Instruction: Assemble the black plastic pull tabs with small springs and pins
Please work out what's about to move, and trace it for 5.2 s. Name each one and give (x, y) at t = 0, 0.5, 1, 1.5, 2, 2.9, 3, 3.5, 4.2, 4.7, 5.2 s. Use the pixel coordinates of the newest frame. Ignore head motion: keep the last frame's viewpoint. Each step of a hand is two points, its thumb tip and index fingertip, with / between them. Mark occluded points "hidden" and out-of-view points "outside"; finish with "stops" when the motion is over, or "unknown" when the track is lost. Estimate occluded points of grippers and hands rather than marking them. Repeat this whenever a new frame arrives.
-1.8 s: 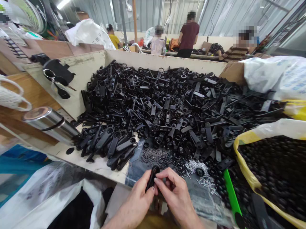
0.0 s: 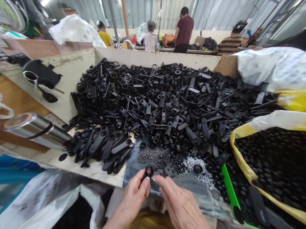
black ring-ended plastic pull tab: (146, 176) (147, 176) (146, 176) (145, 175) (148, 175) (153, 174) (150, 174) (152, 165) (145, 166) (150, 164) (152, 163)
flat black plastic cover plate: hidden hidden hidden hidden hidden (184, 127) (182, 126) (166, 165) (159, 173) (154, 168) (153, 166)
thin metal pin tool: (155, 181) hidden hidden hidden hidden (185, 123) (184, 122) hidden hidden hidden hidden
left hand: (153, 174)/(154, 175) (154, 174)/(154, 177) (154, 175)/(151, 181) (153, 176)/(150, 181) unknown
right hand: (165, 188)/(153, 176) (168, 189)/(153, 177) (166, 190)/(151, 176) (165, 189)/(152, 174) (155, 185)/(154, 188) (186, 130)/(187, 132) (187, 130)/(189, 130) (166, 163)/(170, 156) (166, 183)/(161, 176) (160, 177)/(155, 172) (159, 174)/(154, 172)

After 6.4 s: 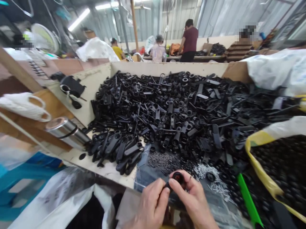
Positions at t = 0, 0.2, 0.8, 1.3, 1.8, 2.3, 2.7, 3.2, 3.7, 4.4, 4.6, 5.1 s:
black ring-ended plastic pull tab: (171, 183) (158, 180) (116, 149) hidden hidden hidden hidden hidden hidden hidden hidden hidden
flat black plastic cover plate: (170, 184) (156, 181) (116, 149) hidden hidden hidden hidden hidden hidden hidden hidden hidden
black ring-ended plastic pull tab: hidden hidden (165, 133) (146, 173) (138, 188) (153, 176) (162, 191) (161, 194) (161, 189) (163, 198) (165, 198) (169, 205)
round black plastic insert: hidden hidden hidden hidden hidden (165, 177) (178, 179) (175, 180) (170, 186) (166, 190) (167, 192) (173, 202)
thin metal pin tool: hidden hidden (169, 129) (160, 136) (151, 143) (170, 159) (196, 179) (193, 178) hidden hidden hidden hidden
left hand: (161, 189)/(166, 193) (151, 179)/(152, 185) (123, 144)/(121, 139) (145, 157)/(149, 158) (146, 168)/(145, 171) (165, 174)/(159, 164) (173, 185)/(166, 169) (162, 176)/(169, 185) (172, 191)/(168, 184) (169, 203)/(172, 192) (169, 202)/(170, 193) (170, 209)/(175, 200)
right hand: (168, 177)/(168, 180) (161, 180)/(160, 170) (170, 132)/(169, 133) (154, 164)/(153, 163) (154, 148)/(154, 152) (168, 173)/(168, 176) (180, 177)/(175, 175) (179, 178)/(174, 176) (174, 184)/(170, 181) (176, 192)/(168, 191) (177, 195)/(169, 192) (175, 198)/(175, 182)

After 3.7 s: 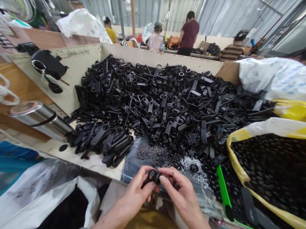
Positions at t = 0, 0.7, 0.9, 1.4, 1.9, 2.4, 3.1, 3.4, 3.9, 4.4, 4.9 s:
black ring-ended plastic pull tab: (149, 181) (150, 189) (152, 189) (156, 196) (146, 185) (145, 185) (140, 165) (140, 163) (137, 171) (140, 174) (144, 175)
round black plastic insert: (158, 178) (153, 181) (154, 184) (159, 193) (153, 179) (151, 180) (142, 161) (143, 161) (140, 166) (144, 169) (147, 169)
left hand: (159, 182)/(155, 176) (156, 194)/(159, 183) (156, 193)/(157, 184) (156, 199)/(162, 190) (150, 191)/(152, 182) (156, 190)/(151, 184) (139, 163)/(140, 165) (138, 163)/(140, 167) (149, 169)/(146, 173) (154, 173)/(149, 179) (158, 175)/(153, 179)
right hand: (162, 176)/(158, 173) (163, 183)/(156, 182) (164, 186)/(156, 184) (162, 189)/(163, 174) (156, 178)/(153, 173) (153, 181)/(149, 175) (168, 175)/(164, 177) (170, 174)/(165, 178) (165, 171)/(162, 178) (159, 175)/(156, 181) (159, 175)/(157, 179)

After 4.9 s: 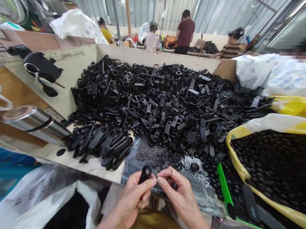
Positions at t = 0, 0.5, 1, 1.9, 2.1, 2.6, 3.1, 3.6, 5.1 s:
black ring-ended plastic pull tab: (144, 177) (147, 182) (150, 180) (144, 176) (144, 176) (145, 175) (142, 176) stops
round black plastic insert: (147, 170) (150, 171) (152, 171) (147, 171) (147, 171) (147, 170) (145, 171) (146, 170) (145, 163)
thin metal pin tool: (171, 176) hidden hidden hidden (152, 179) (150, 178) hidden hidden hidden
left hand: (158, 177)/(153, 180) (160, 176)/(151, 181) (155, 193)/(153, 174) (149, 176)/(150, 178) (150, 177)/(150, 182) (149, 175)/(149, 180) (150, 178)/(148, 175) (151, 175)/(149, 175) (150, 169)/(150, 168)
right hand: (159, 176)/(157, 181) (163, 180)/(159, 179) (158, 179)/(155, 178) (157, 189)/(150, 177) (163, 185)/(152, 181) (162, 182)/(151, 176) (154, 187)/(149, 176) (155, 187)/(149, 180) (177, 132)/(173, 128)

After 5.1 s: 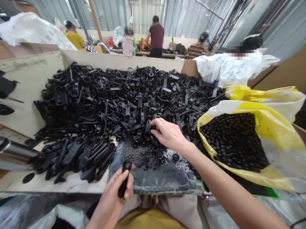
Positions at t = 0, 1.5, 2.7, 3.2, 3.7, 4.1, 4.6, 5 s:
black ring-ended plastic pull tab: (124, 179) (130, 171) (136, 168) (136, 171) (145, 176) (142, 174) (112, 162) hidden
round black plastic insert: (127, 165) (128, 161) (133, 158) (135, 159) (151, 167) (146, 168) hidden hidden
flat black plastic cover plate: (153, 128) (141, 175) (137, 169) (136, 172) (143, 178) (140, 176) (112, 162) hidden
left hand: (131, 169)/(133, 169) (135, 164)/(134, 159) (139, 166)/(142, 162) (140, 169)/(143, 164) (145, 177)/(145, 190) (137, 176)/(140, 187) (108, 170)/(110, 163) (111, 170)/(112, 161)
right hand: (155, 130)/(151, 127) (144, 181)/(138, 170) (143, 183)/(138, 175) (146, 182)/(142, 174) (146, 170)/(149, 175) (141, 175)/(141, 175) (133, 138)/(130, 137) (130, 114)/(132, 114)

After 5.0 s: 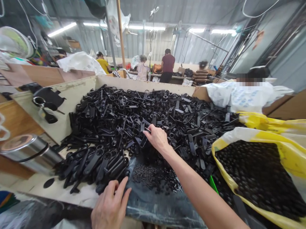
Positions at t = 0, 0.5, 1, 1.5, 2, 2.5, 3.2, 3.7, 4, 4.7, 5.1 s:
black ring-ended plastic pull tab: hidden hidden (154, 225) (131, 222) (142, 211) (152, 210) (153, 210) (153, 210) (155, 211) (150, 211) (147, 213)
round black plastic insert: hidden hidden hidden hidden hidden (164, 210) (158, 202) (156, 202) (157, 207) (153, 199) (151, 200)
thin metal pin tool: (148, 130) hidden hidden hidden hidden hidden hidden hidden hidden (175, 196) (172, 198)
left hand: (124, 186)/(126, 177) (140, 177)/(140, 170) (153, 196)/(161, 197) (140, 204)/(141, 206) (150, 192)/(152, 193) (163, 199)/(159, 205) (164, 213)/(162, 198) (162, 211)/(162, 204) (160, 210)/(164, 210) (162, 215)/(160, 201) (156, 211)/(147, 199)
right hand: (146, 131)/(148, 130) (164, 165)/(164, 166) (164, 206)/(156, 206) (155, 204)/(154, 208) (170, 171)/(169, 172) (165, 204)/(166, 212) (165, 200)/(162, 202) (165, 203)/(159, 204) (164, 208)/(161, 202) (158, 197)/(151, 193) (154, 201)/(148, 195)

